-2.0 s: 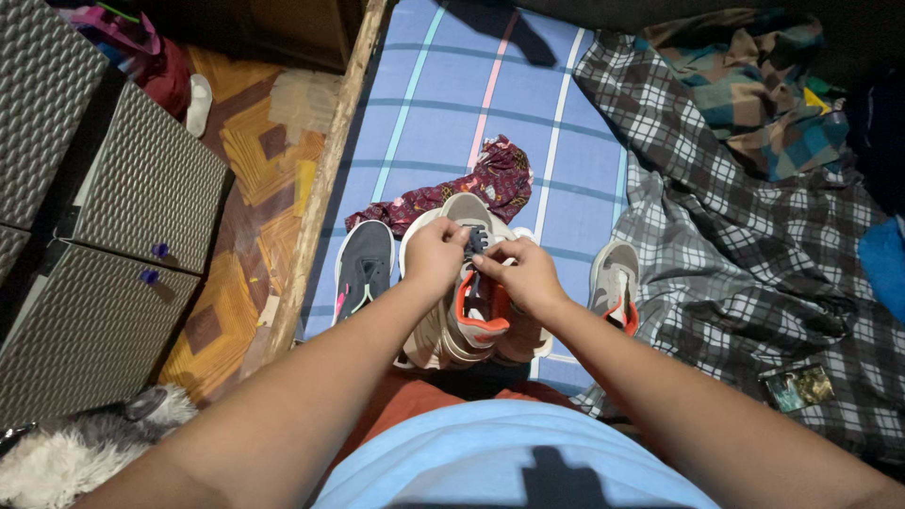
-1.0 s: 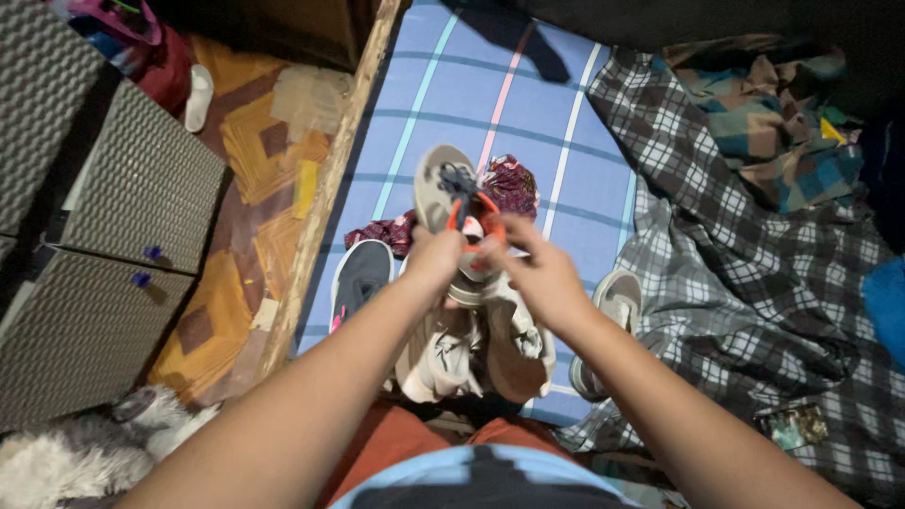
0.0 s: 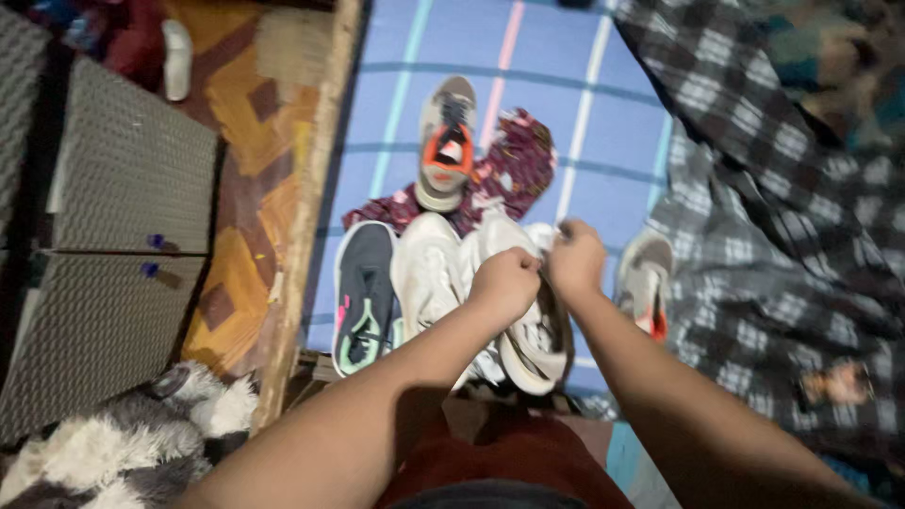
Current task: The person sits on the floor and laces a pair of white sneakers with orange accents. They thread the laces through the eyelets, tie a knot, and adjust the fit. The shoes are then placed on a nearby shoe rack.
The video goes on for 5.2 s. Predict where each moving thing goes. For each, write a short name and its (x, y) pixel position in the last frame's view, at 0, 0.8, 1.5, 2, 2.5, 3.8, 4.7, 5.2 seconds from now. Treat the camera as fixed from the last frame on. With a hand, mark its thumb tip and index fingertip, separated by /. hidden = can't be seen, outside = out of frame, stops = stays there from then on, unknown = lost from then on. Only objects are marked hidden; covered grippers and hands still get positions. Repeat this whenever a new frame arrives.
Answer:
grey sneaker with orange lining: (645, 287) (676, 312) (474, 388) (480, 402) outside stops
dark grey shoelace: hidden hidden hidden (503, 363) (626, 292) (643, 281) (652, 318) (666, 337)
cream white sneaker: (529, 318) (533, 304) outside stops
left hand: (528, 272)/(536, 266) (559, 333)/(557, 323) (489, 353)/(457, 304) (485, 355)/(464, 292) (587, 325)/(609, 289) (588, 300)/(608, 261) (641, 282)/(627, 277) (655, 266)/(603, 244)
right hand: (560, 238)/(561, 224) (636, 317)/(643, 312) (467, 432)/(466, 411) (509, 373)/(518, 363) (710, 233)/(678, 252) (733, 283)/(707, 269) (750, 274)/(658, 294) (782, 352)/(793, 282)

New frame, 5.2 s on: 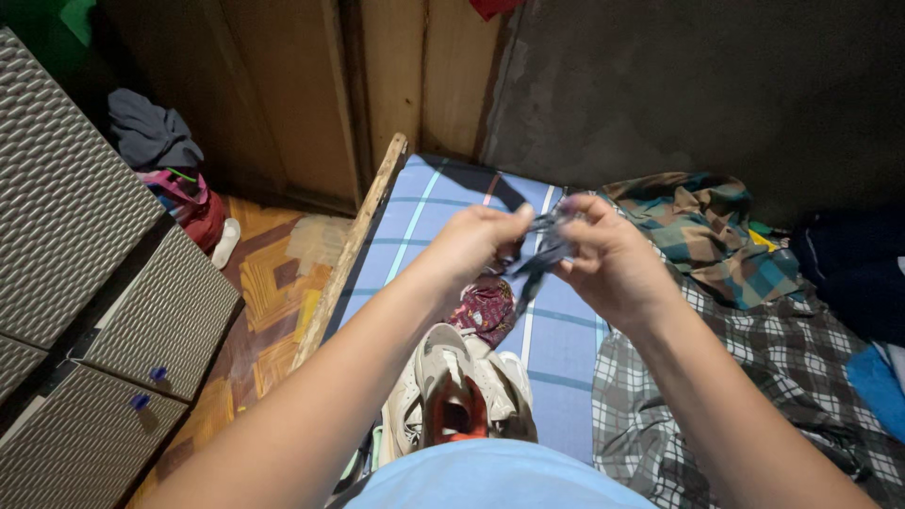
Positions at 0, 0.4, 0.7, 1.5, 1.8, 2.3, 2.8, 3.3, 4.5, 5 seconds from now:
dark grey shoelace: (540, 252) (558, 254) (551, 206) (497, 223) (510, 245) (553, 238) (529, 268) (555, 254) (460, 248) (448, 279)
left hand: (528, 218)/(512, 229) (520, 194)/(515, 201) (551, 242)/(556, 245) (494, 217)/(497, 212) (455, 246)/(425, 215) (539, 245)/(537, 262) (537, 232)/(552, 256) (530, 265)/(531, 285) (457, 257)/(462, 268) (459, 243)/(472, 251)
right hand: (566, 223)/(567, 207) (568, 209)/(544, 195) (570, 204)/(569, 165) (527, 240)/(524, 241) (565, 229)/(553, 227) (555, 234)/(561, 219) (557, 243)/(561, 239) (595, 224)/(606, 212) (482, 228)/(475, 238) (542, 210)/(507, 212)

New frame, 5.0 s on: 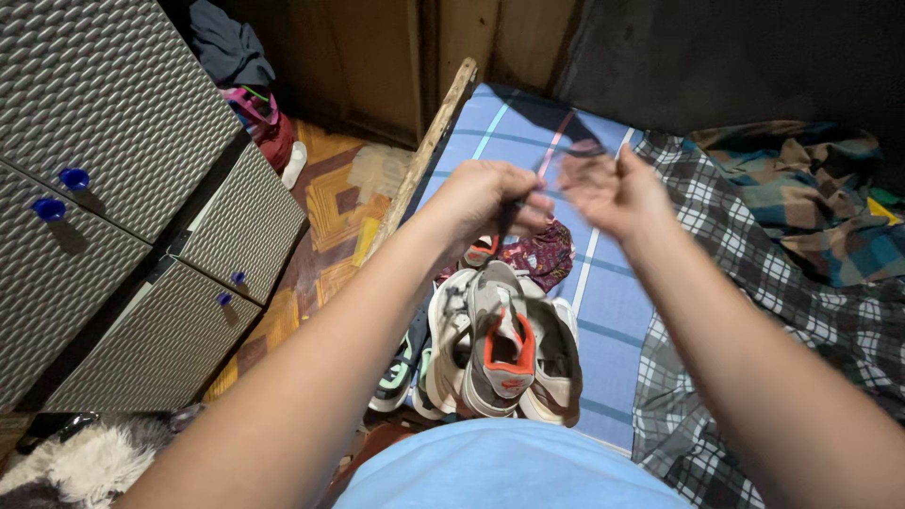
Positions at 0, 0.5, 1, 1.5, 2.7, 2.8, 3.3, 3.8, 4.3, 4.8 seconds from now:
dark grey shoelace: (512, 215) (513, 192) (514, 225) (529, 210) (550, 219) (556, 209) (511, 250) (615, 331) (566, 262) (552, 249)
left hand: (531, 174)/(545, 185) (365, 133)/(371, 125) (380, 151)/(382, 147) (529, 207)/(524, 210) (531, 196)/(536, 200) (538, 192)/(539, 200) (394, 210)/(405, 209) (342, 221)/(352, 215) (565, 245)/(556, 268) (537, 220)/(522, 250)
right hand: (626, 148)/(585, 147) (665, 217)/(672, 239) (661, 315)/(657, 324) (556, 218)/(538, 213) (564, 211)/(564, 226) (565, 204)/(563, 227) (610, 272)/(607, 289) (668, 319)/(666, 334) (571, 238)/(564, 258) (577, 253)/(578, 274)

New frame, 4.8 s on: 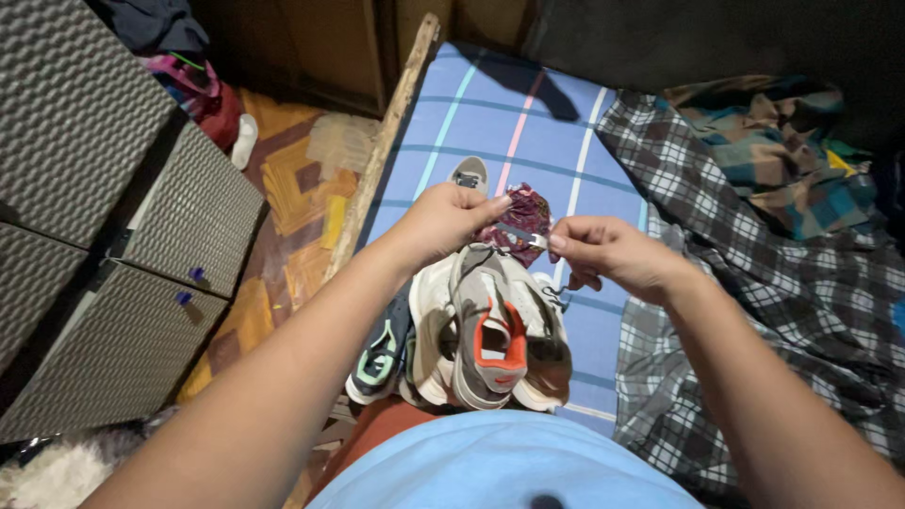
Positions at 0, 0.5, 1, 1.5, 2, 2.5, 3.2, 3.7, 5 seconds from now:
grey sneaker with orange lining: (486, 328) (486, 328) (486, 328) (486, 328) (486, 328) (486, 328) (479, 316) (478, 317) (472, 306)
dark grey shoelace: (523, 236) (507, 234) (509, 220) (477, 258) (487, 232) (477, 255) (537, 277) (537, 278) (385, 257)
left hand: (506, 205)/(491, 238) (511, 203)/(498, 233) (445, 186)/(420, 220) (345, 205)/(342, 230) (469, 223)/(462, 246) (476, 244)/(470, 260) (475, 269)/(459, 275) (467, 270)/(460, 274) (267, 197)/(270, 203)
right hand: (550, 241)/(551, 261) (523, 236)/(522, 254) (568, 236)/(569, 256) (599, 291)/(603, 295) (504, 229)/(501, 243) (476, 246)/(474, 255) (472, 266)/(473, 274) (475, 272)/(476, 276) (496, 286)/(518, 268)

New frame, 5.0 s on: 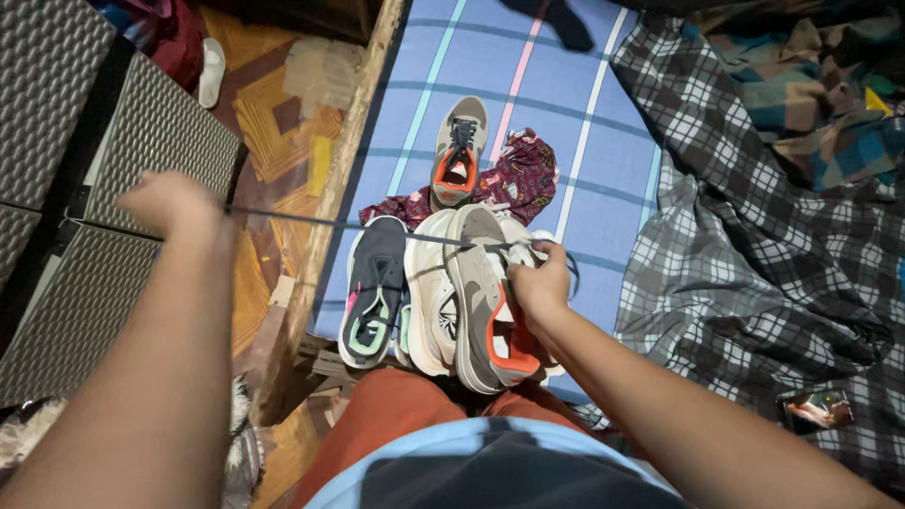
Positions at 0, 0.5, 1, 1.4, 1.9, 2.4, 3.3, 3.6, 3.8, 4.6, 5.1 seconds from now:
dark grey shoelace: (389, 232) (499, 238) (492, 240) (456, 240) (456, 243) (500, 235) (466, 239) (457, 234) (478, 231) (619, 190) (587, 209)
left hand: (248, 170)/(253, 174) (464, 242)/(454, 231) (458, 241)/(443, 242) (410, 243)/(408, 249) (431, 243)/(419, 255) (451, 246)/(442, 234) (437, 228)/(448, 232) (417, 224)/(436, 229) (408, 214)/(420, 225) (512, 207)/(520, 201) (425, 216)/(438, 215)
right hand: (514, 271)/(538, 247) (499, 270)/(507, 253) (517, 265)/(513, 252) (521, 248)/(516, 247) (515, 248)/(506, 243) (547, 215)/(538, 231) (512, 236)/(512, 243) (510, 232)/(511, 239) (557, 236)/(566, 240) (765, 170)/(742, 167) (787, 200)/(771, 199)

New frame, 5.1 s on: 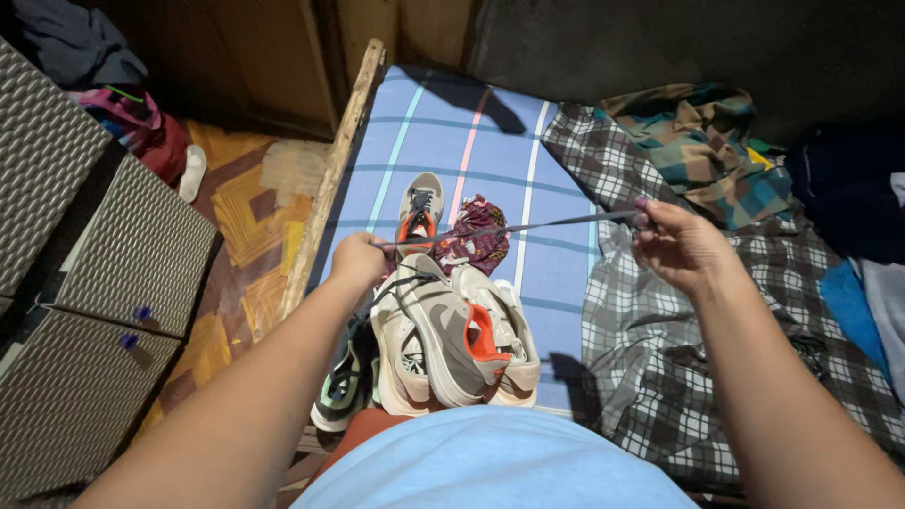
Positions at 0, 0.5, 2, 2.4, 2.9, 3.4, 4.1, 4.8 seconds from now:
grey sneaker with orange lining: (452, 332) (452, 332) (459, 336) (447, 323) (441, 327) (441, 331) (438, 330) (427, 334)
dark grey shoelace: (509, 229) (484, 245) (390, 279) (380, 283) (383, 277) (386, 284) (383, 276) (387, 267)
left hand: (378, 252)/(390, 251) (494, 207)/(490, 218) (367, 253)/(370, 252) (461, 287)/(439, 281) (447, 281)/(438, 279) (447, 281)/(430, 286) (441, 289)/(435, 284) (429, 282)/(430, 280)
right hand: (650, 202)/(641, 204) (487, 233)/(487, 230) (465, 305)/(464, 298) (463, 285)/(458, 271) (463, 292)/(451, 281) (462, 294)/(454, 273) (449, 290)/(445, 283) (437, 272)/(433, 279)

